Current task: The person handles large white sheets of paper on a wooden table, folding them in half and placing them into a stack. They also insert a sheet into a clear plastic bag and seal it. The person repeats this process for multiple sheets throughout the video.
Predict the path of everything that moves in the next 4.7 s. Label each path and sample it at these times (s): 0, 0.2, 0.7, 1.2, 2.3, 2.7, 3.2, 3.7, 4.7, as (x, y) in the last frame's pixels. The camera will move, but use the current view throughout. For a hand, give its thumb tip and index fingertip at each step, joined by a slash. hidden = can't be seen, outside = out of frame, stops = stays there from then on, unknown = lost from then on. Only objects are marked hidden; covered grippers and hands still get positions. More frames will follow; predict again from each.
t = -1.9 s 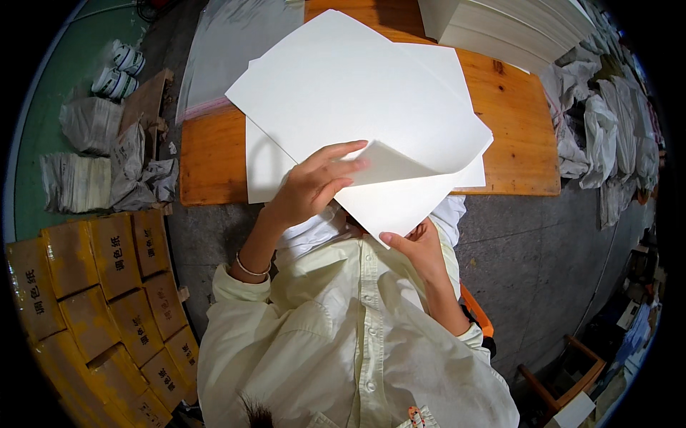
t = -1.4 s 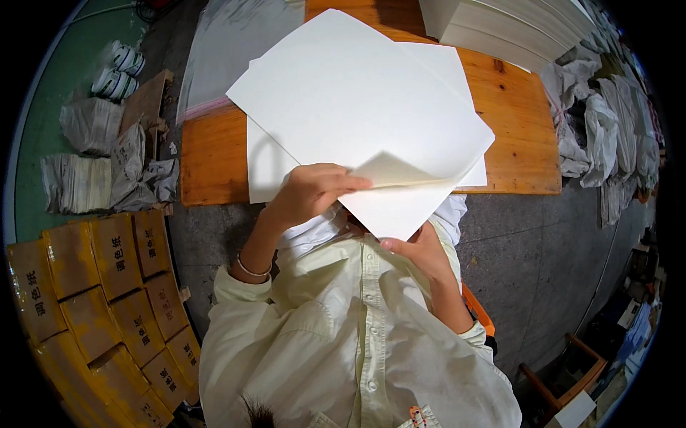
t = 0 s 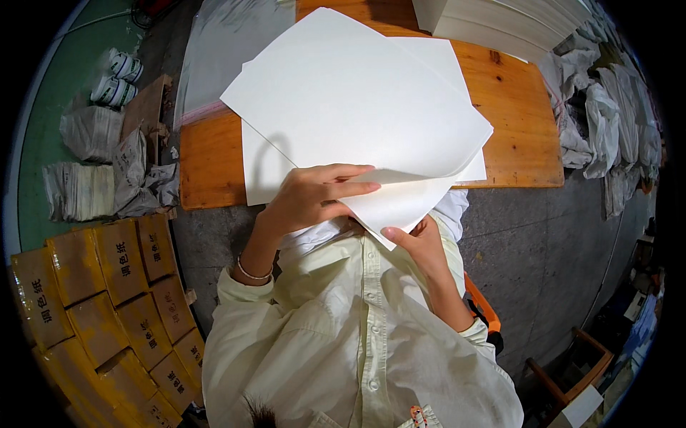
stack of white paper sheets: (356, 110) (354, 107) (357, 110) (356, 111) (357, 111) (360, 101) (392, 118) (522, 130) (365, 127)
thin bunch of white paper sheets: hidden (390, 204) hidden hidden hidden (385, 198) (348, 189) (292, 137) outside
left hand: (351, 204)/(375, 184) (342, 182)/(355, 156) (355, 209)/(374, 188) (352, 207)/(371, 191) (343, 195)/(361, 182) (342, 178)/(346, 167) (368, 224)/(379, 219) (314, 238)/(320, 224) outside
right hand: (385, 231)/(390, 207) (389, 240)/(392, 210) (384, 234)/(388, 208) (383, 232)/(388, 209) (390, 234)/(393, 212) (476, 192)/(437, 183) (480, 194)/(476, 176) (574, 260)/(574, 231) (472, 137)/(465, 107)

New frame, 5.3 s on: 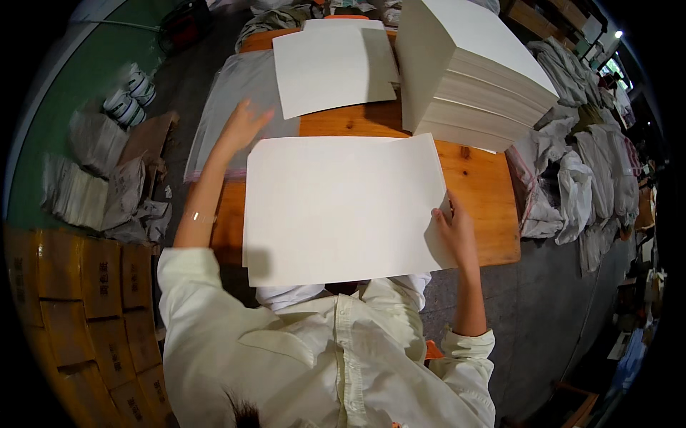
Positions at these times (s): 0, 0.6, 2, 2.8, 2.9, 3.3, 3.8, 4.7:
stack of white paper sheets: (348, 209) (340, 196) (344, 169) (356, 197) (358, 195) (360, 221) (360, 231) (336, 199)
left hand: (271, 116)/(251, 104) (239, 180)/(247, 179) (222, 209)/(208, 184) (223, 221)/(222, 193) (223, 222)/(222, 194) (193, 233)/(203, 197) (196, 223)/(195, 193) (152, 226)/(169, 193)
right hand: (436, 209)/(446, 190) (434, 201)/(443, 181) (457, 200)/(463, 181) (461, 229)/(465, 194) (460, 229)/(464, 196) (515, 242)/(502, 155) (511, 227)/(510, 151) (554, 197)/(498, 162)

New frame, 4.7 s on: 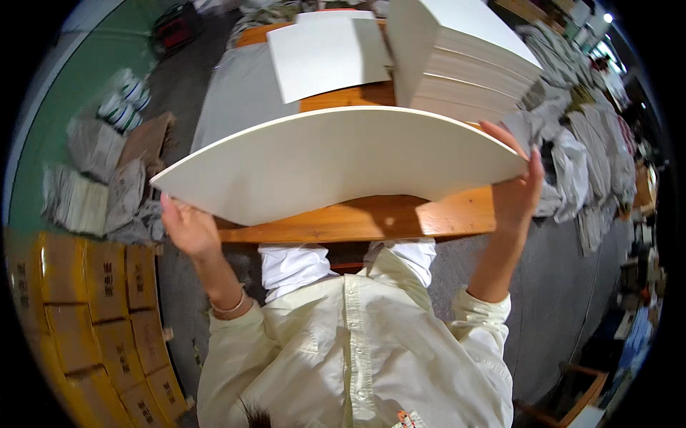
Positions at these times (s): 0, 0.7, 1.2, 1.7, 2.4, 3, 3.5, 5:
stack of white paper sheets: (345, 155) (341, 163) (396, 211) (419, 224) (376, 265) (405, 251) (396, 255) (379, 236)
clear plastic bag: (244, 91) (244, 91) (239, 106) (253, 109) (260, 114) (270, 164) (281, 167) (270, 161)
left hand: (164, 201)/(182, 169) (247, 202)/(243, 181) (244, 138)/(236, 119) (257, 154)/(252, 137) (259, 163)/(256, 164) (303, 215)/(301, 212) (284, 239)/(284, 225) (289, 235)/(297, 233)
right hand: (542, 150)/(488, 125) (452, 187)/(452, 174) (492, 245)/(488, 230) (499, 275)/(492, 268) (470, 283)/(462, 272) (476, 292)/(472, 281) (458, 306)/(456, 297) (442, 288)/(435, 280)

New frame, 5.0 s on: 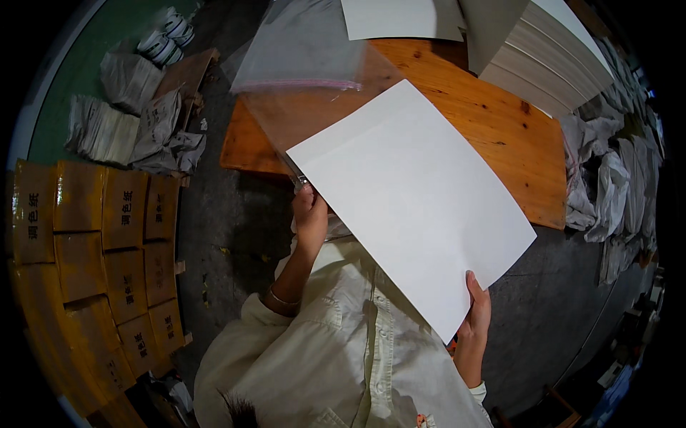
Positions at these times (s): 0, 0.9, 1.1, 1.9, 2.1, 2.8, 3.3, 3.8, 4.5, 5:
stack of white paper sheets: (416, 201) (409, 207) (410, 209) (411, 205) (407, 202) (397, 166) (389, 137) (404, 124) stops
clear plastic bag: (311, 96) (309, 112) (310, 121) (336, 141) (358, 159) (388, 164) (390, 148) (404, 132) stops
left hand: (320, 181)/(329, 180) (365, 199)/(369, 189) (375, 202)/(378, 191) (394, 215)/(396, 199) (396, 227)/(400, 211) (425, 262)/(435, 247) (444, 261)/(448, 230) (417, 254)/(422, 249) (339, 230)/(353, 240) (342, 235)/(353, 245)
right hand: (469, 274)/(463, 262) (480, 279)/(476, 264) (478, 281)/(474, 265) (479, 275)/(476, 262) (468, 272)/(465, 259) (451, 251)/(444, 236) (436, 209)/(426, 194) (419, 199)/(415, 182) (358, 244)/(357, 234) (357, 244)/(358, 236)

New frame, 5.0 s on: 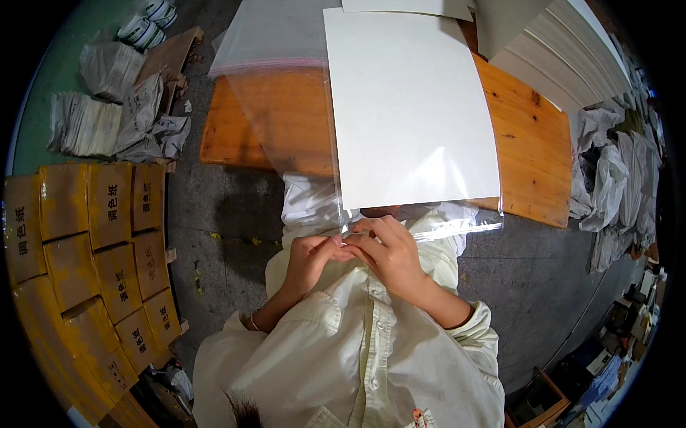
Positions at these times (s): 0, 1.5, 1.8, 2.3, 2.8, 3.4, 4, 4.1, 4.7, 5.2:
clear plastic bag: (409, 118) (409, 121) (409, 121) (412, 118) (415, 122) (413, 122) (413, 116) (414, 114) (413, 102) (413, 99)
thin adhesive backing strip: (439, 231) (551, 295) hidden hidden hidden hidden hidden hidden hidden hidden
left hand: (337, 238)/(349, 247) (335, 239)/(341, 242) (316, 240)/(316, 223) (339, 224)/(346, 219) (324, 212)/(329, 209) (326, 219)/(325, 214) (315, 198)/(313, 194) (315, 193)/(312, 189) (314, 168)/(312, 161) (318, 162)/(316, 156)
right hand: (353, 249)/(355, 241) (563, 306)/(565, 303) (541, 303)/(553, 296) (495, 213)/(499, 197) (494, 223)/(494, 221) (486, 227)/(489, 221) (486, 214)/(487, 209) (486, 211)/(488, 205) (486, 190)/(488, 189) (485, 184)/(489, 185)

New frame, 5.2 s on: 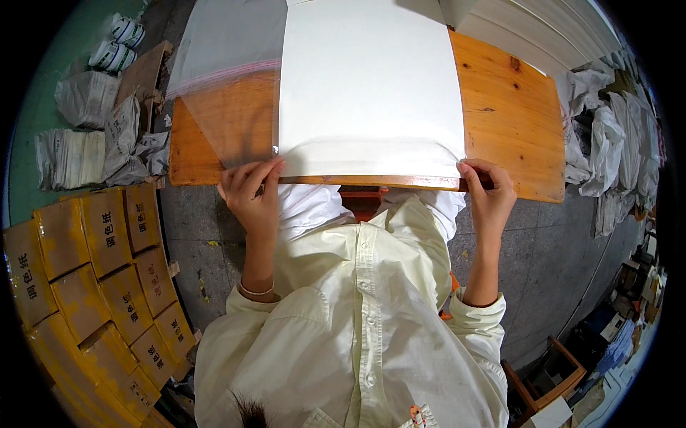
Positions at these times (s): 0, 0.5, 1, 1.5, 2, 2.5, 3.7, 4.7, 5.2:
stack of white paper sheets: (371, 80) (372, 79) (372, 78) (371, 77) (372, 79) (372, 79) (368, 72) (352, 64) (312, 16)
clear plastic bag: (371, 83) (372, 82) (371, 82) (371, 81) (372, 82) (372, 82) (368, 76) (352, 68) (312, 20)
left hand: (281, 166)/(277, 161) (283, 163)/(274, 159) (282, 155)/(252, 134) (295, 165)/(329, 158) (294, 159)/(309, 135) (377, 177)/(365, 125) (297, 132)/(304, 115) (310, 136)/(318, 120) (192, 114)/(193, 89)
right hand: (464, 165)/(469, 165) (463, 164)/(479, 166) (465, 160)/(490, 142) (465, 168)/(463, 155) (474, 169)/(478, 146) (405, 173)/(425, 133) (464, 139)/(478, 120) outside unknown

